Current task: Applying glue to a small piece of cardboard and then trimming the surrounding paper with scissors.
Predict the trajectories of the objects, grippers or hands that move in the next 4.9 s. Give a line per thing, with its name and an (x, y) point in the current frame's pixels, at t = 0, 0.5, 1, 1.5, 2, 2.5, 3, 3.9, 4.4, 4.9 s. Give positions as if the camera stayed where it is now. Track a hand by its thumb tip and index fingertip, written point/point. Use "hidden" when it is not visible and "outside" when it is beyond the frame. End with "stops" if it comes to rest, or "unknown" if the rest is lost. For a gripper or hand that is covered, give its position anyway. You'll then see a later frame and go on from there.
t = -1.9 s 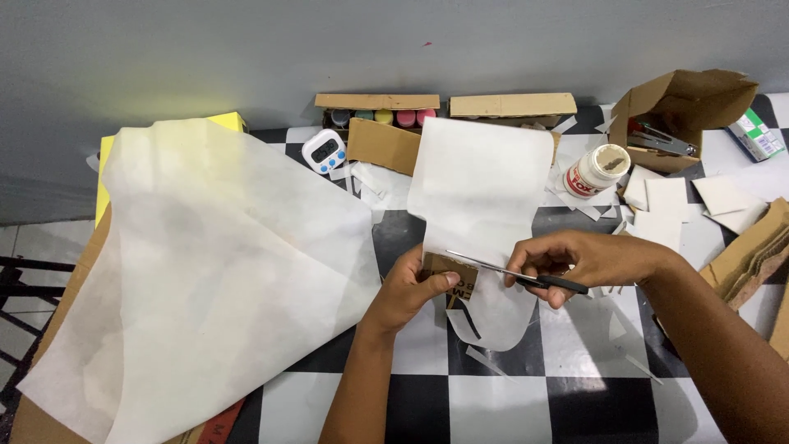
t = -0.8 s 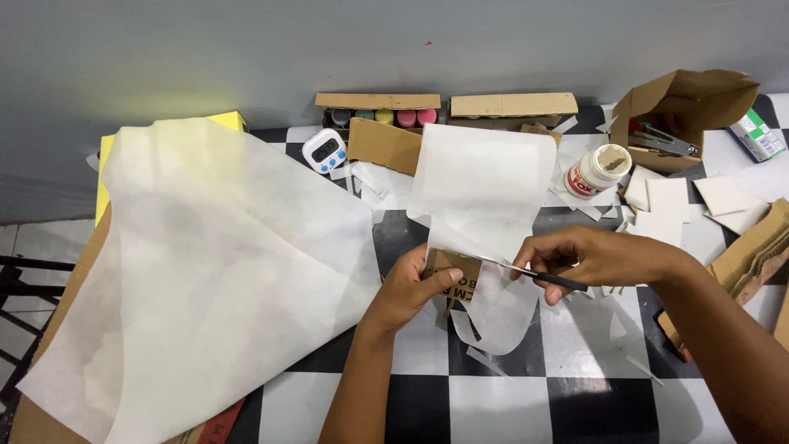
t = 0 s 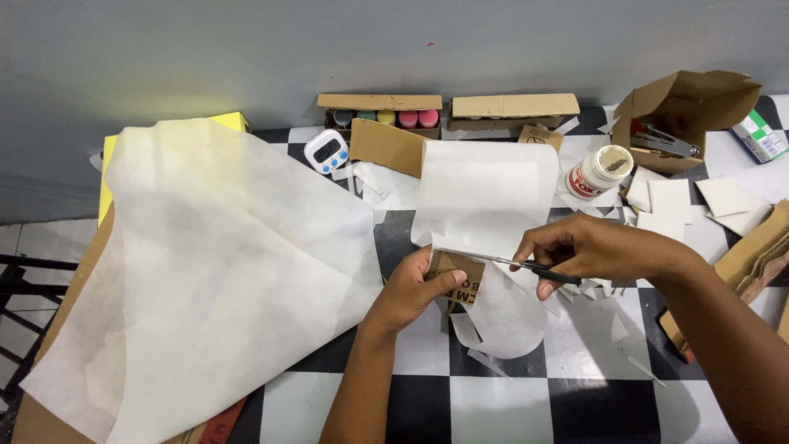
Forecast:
black-handled scissors: (515, 263) (510, 260) (516, 244) (518, 234) (475, 212) (462, 228) (460, 233) stops
small paper-covered cardboard square: (456, 276) (460, 278) (448, 265) (402, 227) (411, 206) (410, 195) (409, 200) stops
left hand: (462, 273)/(464, 265) (467, 276)/(472, 261) (455, 264)/(456, 258) (399, 220)/(411, 218) (424, 203)/(423, 198) (424, 192)/(416, 190) (421, 196)/(415, 192) stops
right hand: (538, 296)/(519, 275) (531, 292)/(513, 271) (534, 282)/(515, 253) (504, 276)/(506, 230) (460, 246)/(462, 207) (456, 264)/(452, 234) stops

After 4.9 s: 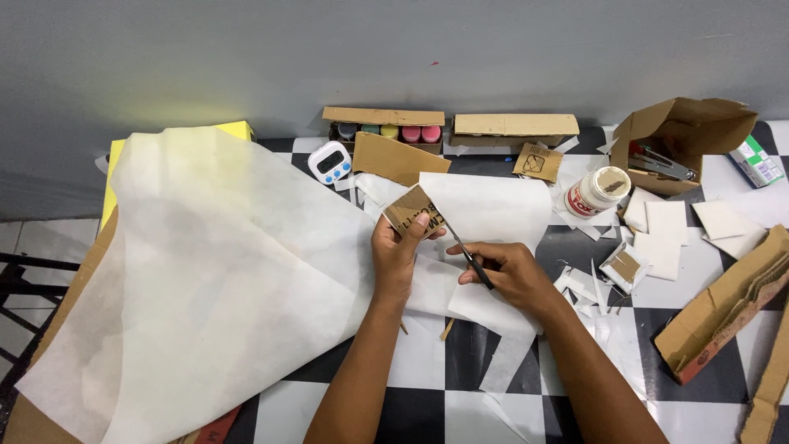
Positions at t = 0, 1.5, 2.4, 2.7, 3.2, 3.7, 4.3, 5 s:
black-handled scissors: (462, 247) (463, 247) (469, 242) (486, 228) (487, 226) (503, 224) (500, 227) (462, 249)
small paper-covered cardboard square: (414, 213) (423, 223) (422, 227) (409, 222) (414, 228) (448, 230) (454, 234) (414, 215)
left hand: (426, 212)/(420, 208) (432, 215)/(429, 219) (432, 217)/(428, 218) (409, 209)/(414, 206) (403, 211)/(417, 210) (459, 237)/(449, 228) (475, 238)/(468, 232) (438, 220)/(431, 220)
right hand: (457, 278)/(452, 251) (454, 279)/(449, 252) (462, 277)/(457, 247) (474, 259)/(467, 231) (471, 264)/(467, 231) (479, 256)/(482, 234) (472, 253)/(476, 246) (449, 293)/(451, 259)

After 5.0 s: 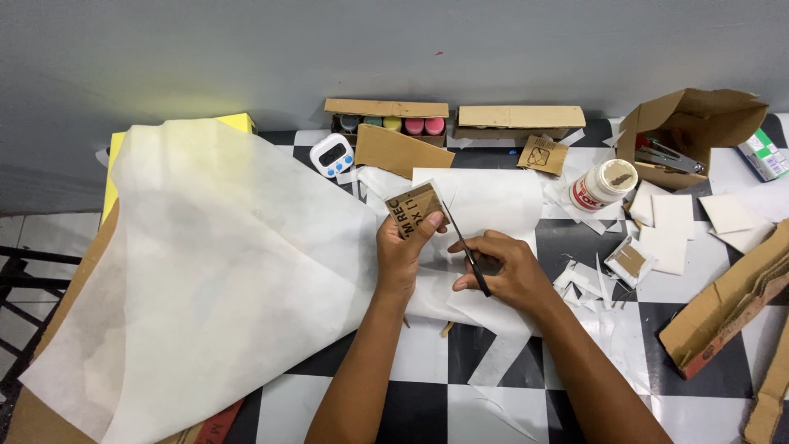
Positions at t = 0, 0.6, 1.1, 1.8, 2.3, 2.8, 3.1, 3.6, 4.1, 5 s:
black-handled scissors: (464, 244) (464, 245) (463, 244) (462, 242) (463, 240) (462, 239) (463, 239) (466, 241) (467, 239) (497, 220)
small paper-covered cardboard square: (415, 210) (418, 210) (421, 211) (423, 212) (422, 210) (421, 210) (421, 210) (426, 212) (427, 212) (441, 218)
left hand: (440, 215)/(432, 214) (443, 215)/(435, 216) (447, 215)/(439, 218) (449, 217)/(443, 218) (449, 213)/(441, 218) (447, 213)/(439, 219) (446, 213)/(439, 221) (451, 217)/(440, 228) (452, 217)/(441, 226) (459, 223)/(455, 226)
right hand: (450, 288)/(453, 254) (449, 291)/(451, 255) (449, 287)/(450, 250) (449, 283)/(450, 249) (449, 279)/(449, 248) (447, 277)/(449, 251) (448, 275)/(452, 249) (450, 276)/(454, 248) (450, 274)/(455, 248) (467, 254)/(476, 227)

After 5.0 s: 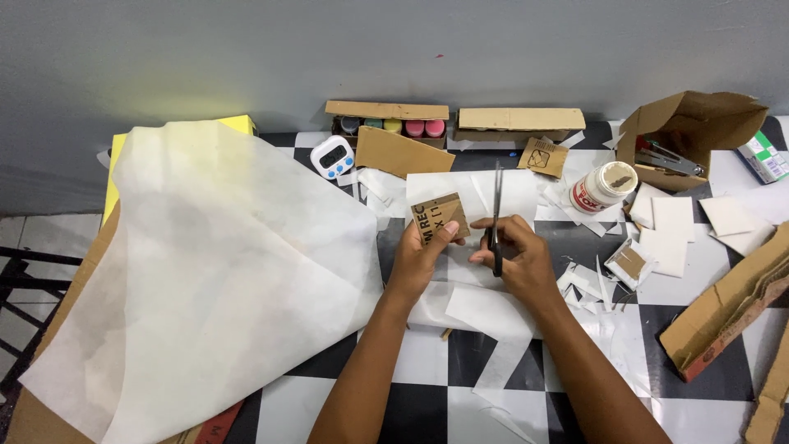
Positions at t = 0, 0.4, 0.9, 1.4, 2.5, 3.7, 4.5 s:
black-handled scissors: (496, 222) (516, 212) (533, 213) (496, 227) (465, 240) stops
small paper-covered cardboard square: (440, 220) (447, 220) (474, 231) (441, 212) (425, 208) (421, 210) (427, 211)
left hand: (458, 225)/(454, 228) (459, 223)/(456, 226) (482, 245)/(467, 244) (453, 221)/(448, 220) (439, 215)/(430, 214) (442, 215)/(428, 213) (452, 216)/(436, 218)
right hand: (466, 255)/(475, 229) (474, 245)/(486, 216) (492, 234)/(503, 212) (462, 257)/(470, 233) (451, 284)/(452, 247) stops

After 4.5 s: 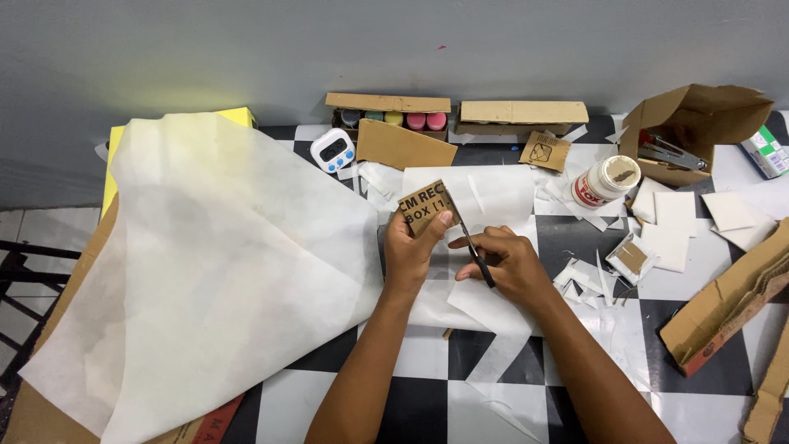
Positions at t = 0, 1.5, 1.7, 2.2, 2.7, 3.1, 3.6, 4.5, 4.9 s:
black-handled scissors: (467, 237) (475, 238) (477, 237) (507, 213) (534, 210) (496, 227) (469, 236) stops
small paper-covered cardboard square: (428, 207) (441, 214) (446, 217) (453, 215) (470, 218) (437, 207) (425, 203) stops
left hand: (452, 212)/(436, 214) (463, 220)/(447, 215) (466, 225)/(453, 216) (470, 227)/(459, 216) (477, 234)/(469, 220) (452, 216)/(443, 215) (443, 211)/(435, 213) stops
right hand: (453, 276)/(455, 247) (457, 271)/(464, 247) (458, 268)/(467, 248) (475, 245)/(482, 220) (489, 229)/(502, 208) (465, 263)/(474, 221) (454, 283)/(454, 242) stops

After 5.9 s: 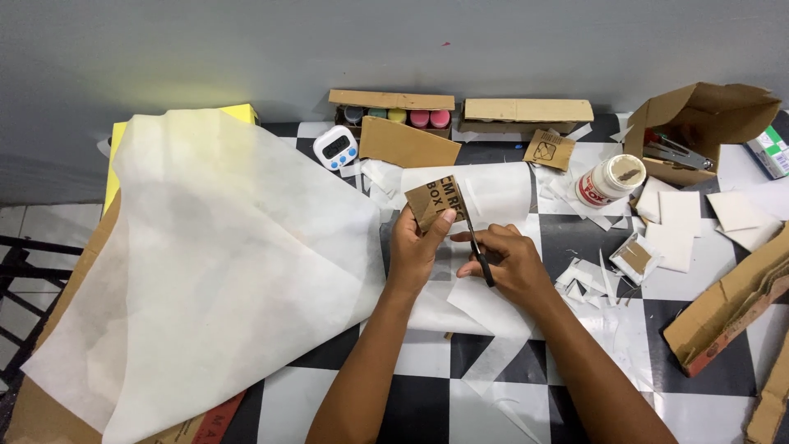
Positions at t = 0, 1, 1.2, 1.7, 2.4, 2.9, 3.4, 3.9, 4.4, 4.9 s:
black-handled scissors: (472, 234) (478, 232) (491, 224) (512, 213) (543, 234) (540, 236) (538, 237) (535, 239) (535, 239) hidden
small paper-covered cardboard square: (435, 203) (442, 207) (439, 206) (430, 221) (457, 220) (483, 230) (474, 236) (454, 214) (428, 202) (410, 195)
small white paper sheet: (481, 220) (481, 220) (481, 220) (481, 220) (481, 220) (481, 220) (481, 220) (481, 220) (487, 248) (570, 197)
left hand: (454, 212)/(448, 204) (458, 214)/(452, 209) (458, 212)/(449, 214) (438, 214)/(429, 219) (448, 219)/(462, 210) (478, 236)/(498, 221) (463, 215)/(467, 213) (443, 209)/(444, 197) (414, 198)/(407, 186) (406, 196)/(396, 184)
right hand: (455, 271)/(457, 239) (456, 260)/(464, 236) (465, 253)/(471, 229) (493, 232)/(513, 219) (526, 254)/(532, 221) (503, 234)/(500, 221) (486, 240)/(487, 233) (487, 230)/(505, 203) (526, 218)/(527, 193) (676, 204)/(708, 183)

